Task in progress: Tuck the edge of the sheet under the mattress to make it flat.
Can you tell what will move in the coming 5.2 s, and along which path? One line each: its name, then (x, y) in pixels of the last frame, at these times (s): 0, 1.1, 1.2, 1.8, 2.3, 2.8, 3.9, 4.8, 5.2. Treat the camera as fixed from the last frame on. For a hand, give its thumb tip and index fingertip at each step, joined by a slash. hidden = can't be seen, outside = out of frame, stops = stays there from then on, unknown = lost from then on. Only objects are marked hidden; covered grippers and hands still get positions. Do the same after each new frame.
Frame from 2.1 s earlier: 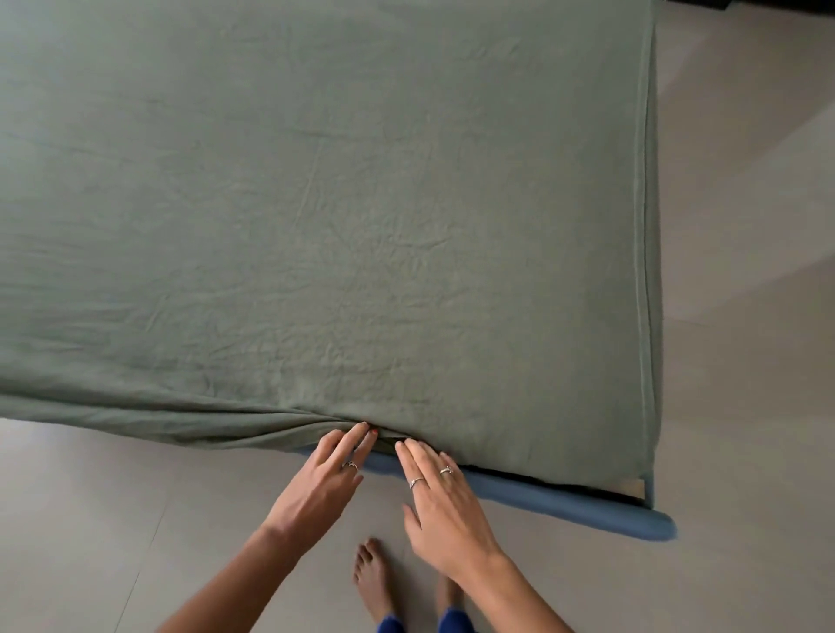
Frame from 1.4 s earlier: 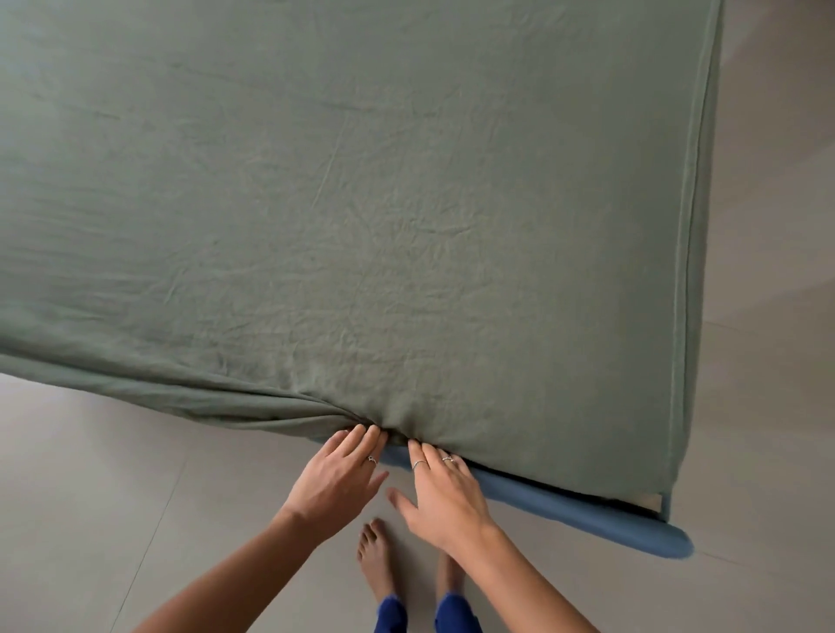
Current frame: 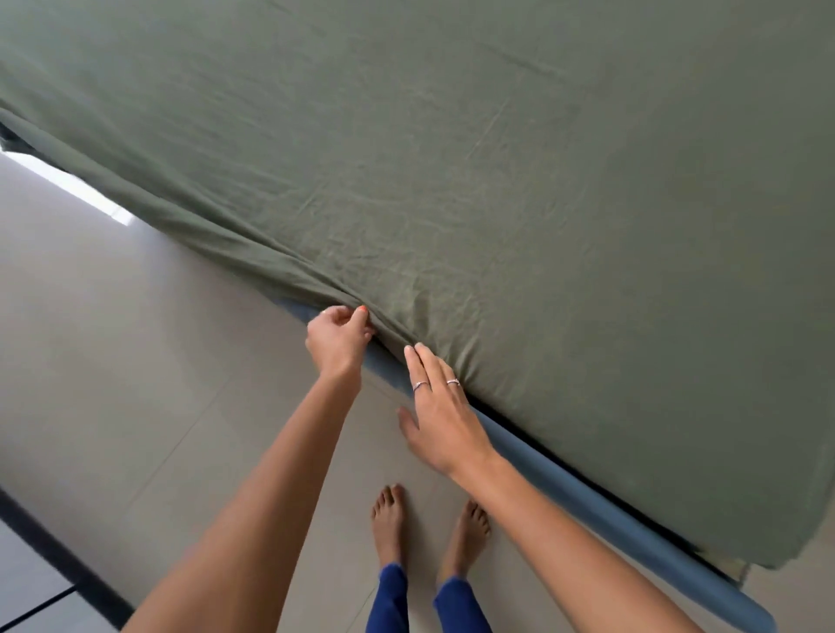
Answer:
olive green bed sheet: (476, 202) (451, 183) (442, 174) (391, 136) (368, 117) (335, 96) (263, 87) (218, 51) (192, 29)
left hand: (361, 308)/(362, 318) (385, 330)/(356, 334) (373, 329)/(358, 331) (266, 287)/(274, 283) (283, 257)/(277, 271) (187, 221)/(201, 243) (129, 183)/(125, 200) (115, 154)/(119, 161) (46, 133)/(59, 147)
right hand: (400, 403)/(411, 339) (366, 355)/(391, 353) (370, 365)/(391, 346) (265, 299)/(296, 276) (273, 278)/(289, 296) (206, 252)/(218, 230) (170, 218)/(213, 234) (114, 194)/(145, 178) (87, 163)/(134, 178)

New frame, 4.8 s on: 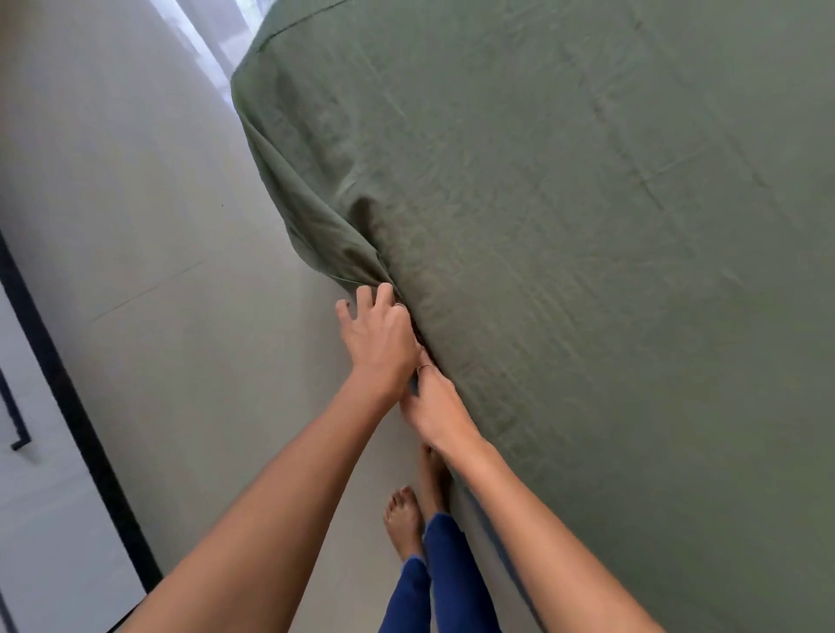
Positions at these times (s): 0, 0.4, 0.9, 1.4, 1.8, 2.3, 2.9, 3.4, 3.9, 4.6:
olive green bed sheet: (587, 268) (571, 232) (553, 191) (534, 170) (526, 150) (511, 117) (466, 83) (446, 54) (422, 44) outside
left hand: (406, 321)/(399, 317) (344, 268)/(349, 286) (350, 218)/(347, 240) (327, 204)/(328, 206) (291, 170)/(294, 178) (285, 105)/(292, 120) (280, 100)/(269, 107) (220, 53)/(205, 82) (228, 86)/(227, 72) (197, 25)/(200, 24)
right hand: (392, 377)/(415, 341) (384, 342)/(405, 337) (355, 295)/(369, 256) (345, 240)/(361, 269) (333, 225)/(351, 212) (291, 207)/(326, 182) (278, 145)/(303, 159) (236, 83)/(262, 81) (216, 59)/(244, 51) (172, 20)/(198, 20)

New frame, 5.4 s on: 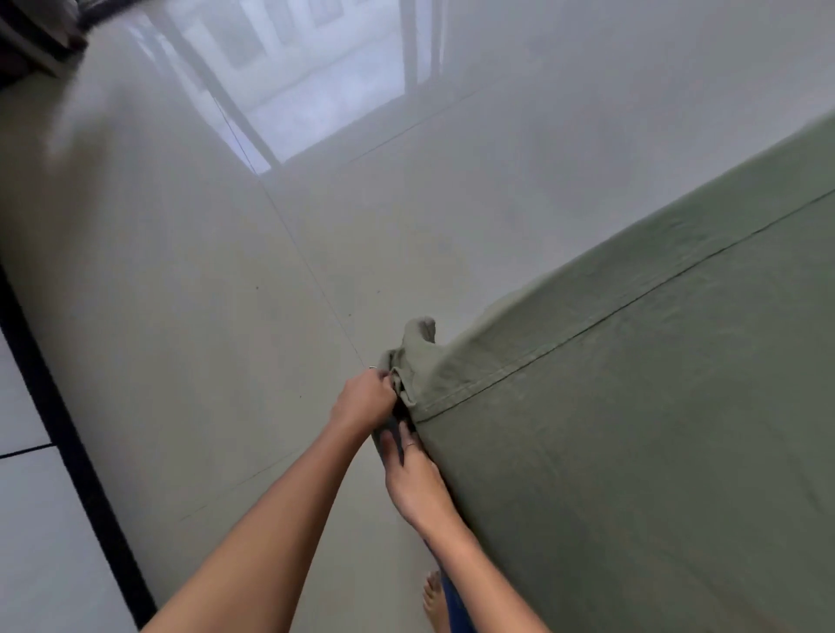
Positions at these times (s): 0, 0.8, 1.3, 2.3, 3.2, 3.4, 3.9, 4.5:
olive green bed sheet: (659, 405) outside outside outside (719, 426) (649, 361) (620, 338) (622, 344)
left hand: (386, 377)/(391, 379) (446, 367)/(422, 375) (480, 380)/(478, 360) (463, 373)/(597, 424) (433, 354)/(471, 422) (437, 357)/(475, 420) (438, 348)/(468, 386) (470, 328)/(460, 329)
right hand: (380, 427)/(395, 414) (423, 413)/(443, 416) (377, 447)/(385, 442) (495, 372)/(535, 417) (426, 428)/(435, 468) (416, 413)/(430, 453) (412, 333)/(383, 388) (422, 373)/(397, 399)

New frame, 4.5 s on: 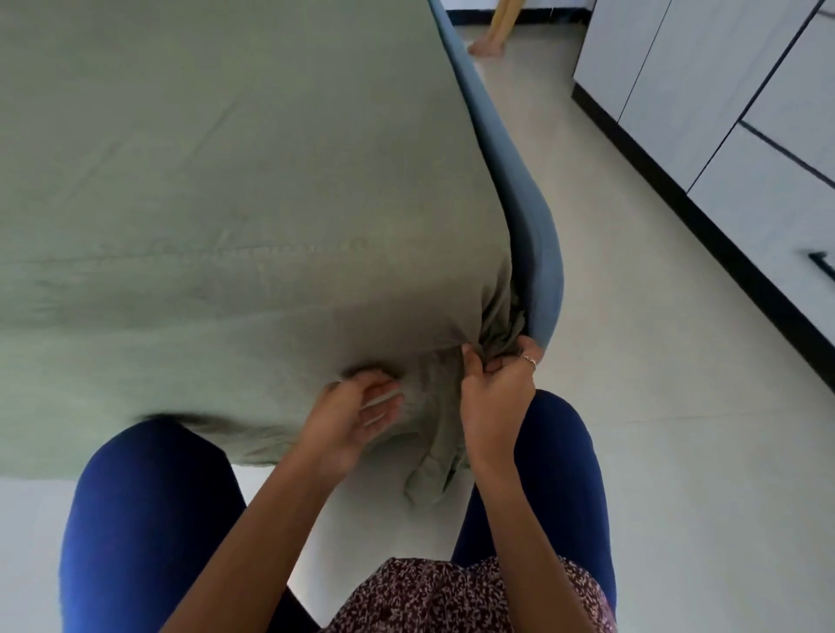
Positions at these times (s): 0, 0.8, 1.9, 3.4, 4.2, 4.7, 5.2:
olive green bed sheet: (241, 222) (269, 217) (222, 214) (201, 198) (195, 214) (215, 223) (183, 215)
left hand: (382, 373)/(395, 377) (354, 329)/(365, 301) (370, 388)/(382, 389) (354, 342)/(348, 305) (227, 376)/(260, 362) (205, 365)/(243, 358) (189, 368)/(224, 371)
right hand: (471, 346)/(513, 332) (438, 325)/(442, 310) (400, 388)/(411, 375) (454, 292)/(426, 268) (516, 262)/(477, 234) (330, 387)/(317, 365) (266, 382)/(271, 350)

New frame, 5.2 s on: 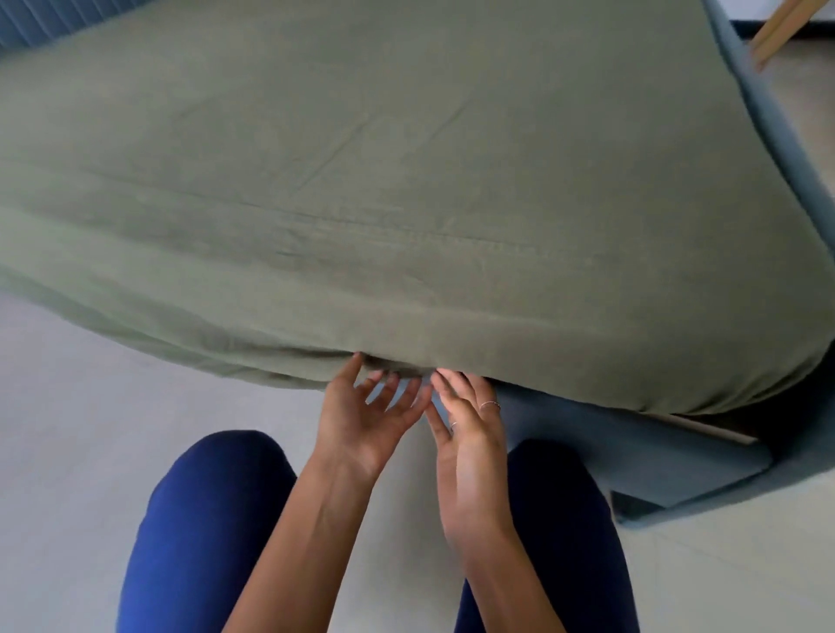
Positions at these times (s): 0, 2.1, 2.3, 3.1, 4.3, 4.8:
olive green bed sheet: (417, 202) (284, 189) (274, 188) (217, 180) (200, 183) (167, 176)
left hand: (374, 347)/(399, 359) (206, 266)/(288, 250) (203, 268)/(289, 247) (150, 256)/(237, 259) (171, 294)/(179, 288) (72, 233)/(163, 229)
right hand: (440, 389)/(450, 357) (408, 344)/(343, 305) (350, 343)/(338, 324) (300, 326)/(296, 322) (202, 358)/(188, 340) (208, 361)/(189, 351)

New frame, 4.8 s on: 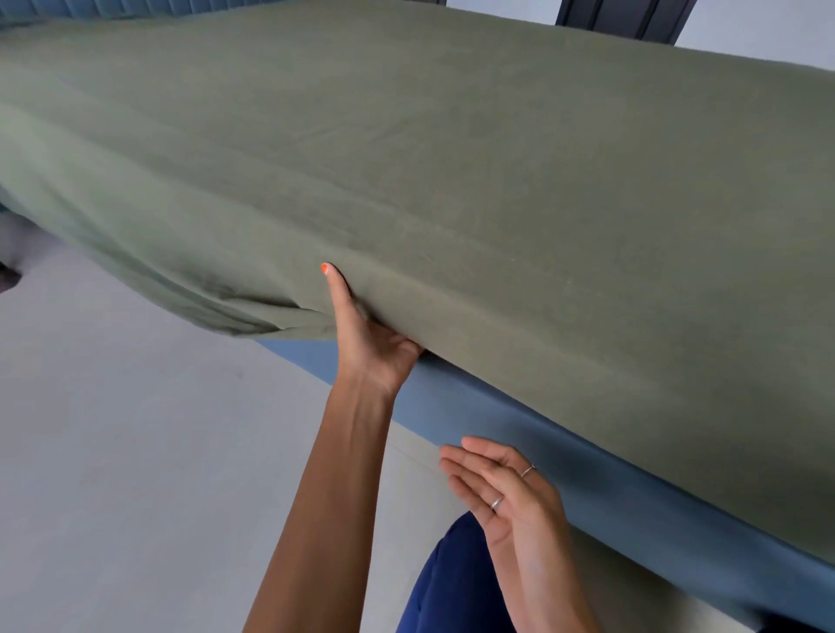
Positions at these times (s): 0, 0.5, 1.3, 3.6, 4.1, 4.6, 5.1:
olive green bed sheet: (450, 215) (418, 203) (396, 194) (336, 156) (304, 157) stops
left hand: (333, 260)/(404, 268) (349, 263)/(402, 305) (302, 228)/(375, 257) (244, 299)/(248, 306) (234, 267)/(227, 260) (253, 282)/(265, 270) (252, 269)/(256, 266)
right hand: (480, 462)/(459, 444) (448, 429)/(420, 428) (368, 321)/(349, 338) (302, 307)/(309, 315) (286, 301)/(300, 293) (304, 308)/(307, 292) (319, 306)/(324, 285)

